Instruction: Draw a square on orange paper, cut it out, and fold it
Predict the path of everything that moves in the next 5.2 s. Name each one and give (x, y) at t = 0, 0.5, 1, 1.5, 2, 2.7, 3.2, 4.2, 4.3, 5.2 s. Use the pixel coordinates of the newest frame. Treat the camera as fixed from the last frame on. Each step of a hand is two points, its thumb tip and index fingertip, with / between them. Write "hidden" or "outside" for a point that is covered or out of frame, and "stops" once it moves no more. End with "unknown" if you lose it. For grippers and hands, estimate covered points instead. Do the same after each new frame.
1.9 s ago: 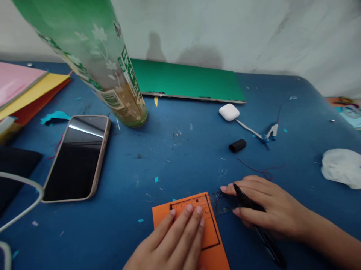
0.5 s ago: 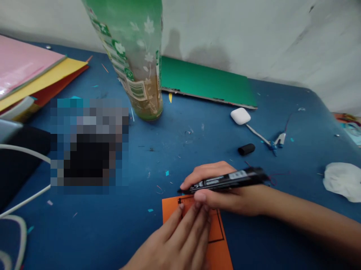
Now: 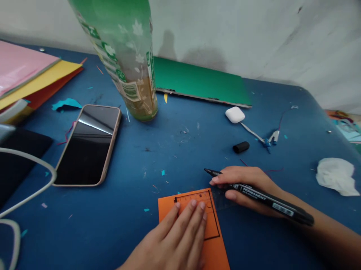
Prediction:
orange paper: (210, 234) (210, 234) (210, 234) (210, 234) (210, 234) (210, 234) (210, 234) (208, 254) (209, 258) outside
black marker: (261, 197) (264, 197) (233, 180) (214, 184) (244, 180) (262, 179) (262, 217) (299, 218) (298, 218) (293, 154)
left hand: (205, 248)/(207, 216) (206, 249)/(207, 217) (204, 246)/(206, 217) (199, 243)/(205, 221) (205, 250)/(208, 218) (206, 249)/(207, 216) (204, 253)/(213, 223) (201, 233)/(189, 200) (198, 228)/(186, 206) (256, 162)/(249, 143)
right hand: (224, 194)/(213, 185) (227, 193)/(215, 184) (197, 196)/(190, 198) (183, 204)/(178, 204) (207, 191)/(205, 196) (221, 188)/(215, 192) (242, 209)/(232, 199) (288, 206)/(285, 189) (290, 208)/(285, 190) (300, 173)/(293, 145)

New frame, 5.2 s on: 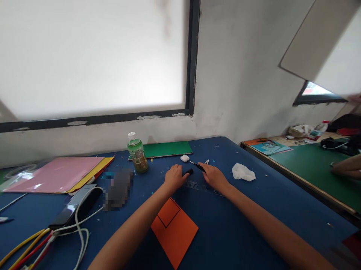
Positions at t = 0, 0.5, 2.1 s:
black marker: (199, 167) (199, 176) (189, 202)
black marker cap: (190, 172) (178, 173) (178, 216)
left hand: (188, 173)/(185, 168) (179, 168)/(180, 168) (180, 220)/(184, 224)
right hand: (204, 172)/(198, 163) (197, 178)/(191, 170) (195, 194)/(194, 189)

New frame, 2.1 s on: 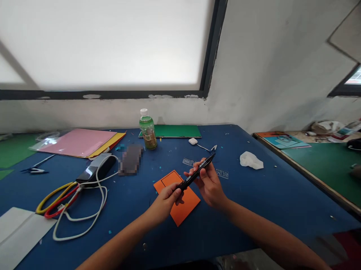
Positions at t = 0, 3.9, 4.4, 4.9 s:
black marker: (197, 173) (170, 142) stops
black marker cap: (182, 187) (175, 148) stops
clear plastic ruler: (214, 170) (214, 170) (200, 163) (200, 163)
right hand: (202, 168)/(201, 164) (210, 152)/(209, 148) (202, 171)/(201, 164) (204, 170)/(202, 166)

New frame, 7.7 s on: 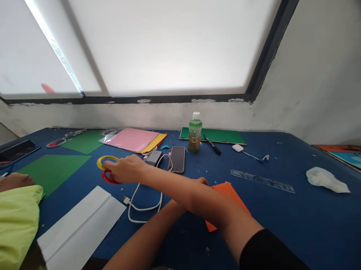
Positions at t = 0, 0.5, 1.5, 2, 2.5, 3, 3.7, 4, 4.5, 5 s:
orange paper: (228, 198) (203, 208) (219, 160) (205, 152) (216, 133) (210, 143) (218, 149) stops
red and yellow scissors: (112, 169) (218, 178) (266, 185) (265, 181) (266, 177) (258, 198) (257, 201) stops
left hand: (210, 189)/(210, 187) (193, 172)/(192, 173) (217, 172)/(210, 164) (211, 161)/(198, 151) (234, 148)/(221, 146) (232, 166)/(230, 176) (237, 176)/(234, 187) stops
right hand: (109, 172)/(106, 165) (236, 199)/(222, 199) (271, 195)/(278, 193) (265, 192)/(260, 179) (266, 183)/(253, 180) (273, 218)/(246, 196) stops

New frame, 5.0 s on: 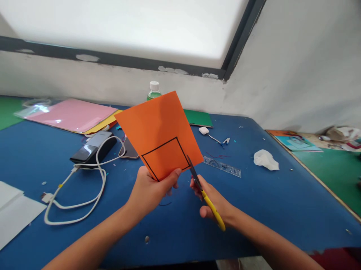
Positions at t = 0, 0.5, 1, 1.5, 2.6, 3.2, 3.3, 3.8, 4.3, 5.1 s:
orange paper: (160, 134) (159, 134) (159, 134) (159, 135) (161, 138) (173, 145) (174, 147) (178, 151) stops
left hand: (179, 171)/(175, 186) (179, 172)/(175, 185) (179, 171)/(175, 184) (179, 172)/(175, 186) (180, 171)/(175, 186) (186, 179)/(180, 191) (188, 180)/(184, 190) (195, 187)/(193, 191) stops
right hand: (205, 217)/(192, 188) (203, 215)/(192, 191) (202, 212)/(196, 194) (198, 204)/(198, 197) (189, 196)/(199, 197) (204, 209)/(193, 193) (205, 208)/(193, 192) (201, 203)/(190, 190) (201, 198)/(193, 193) (192, 192)/(193, 195)

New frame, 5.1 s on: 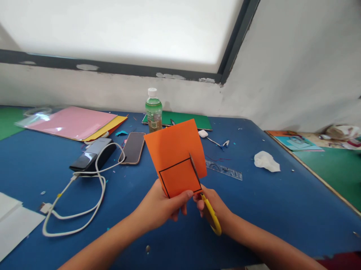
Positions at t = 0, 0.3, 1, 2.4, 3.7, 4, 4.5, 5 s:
orange paper: (175, 157) (176, 157) (182, 154) (182, 145) (196, 158) (195, 157) (193, 156) (195, 161)
left hand: (195, 192)/(193, 198) (195, 192)/(191, 201) (189, 188)/(185, 199) (159, 159)/(160, 178) (175, 168)/(174, 180) (175, 168)/(174, 180) (174, 169)/(173, 182) (178, 172)/(178, 181)
right hand: (192, 198)/(194, 200) (192, 200)/(194, 200) (194, 196)/(195, 200) (193, 195)/(197, 201) (208, 203)/(197, 192) (200, 197)/(198, 195) (195, 191)/(196, 196) (204, 197)/(198, 197)

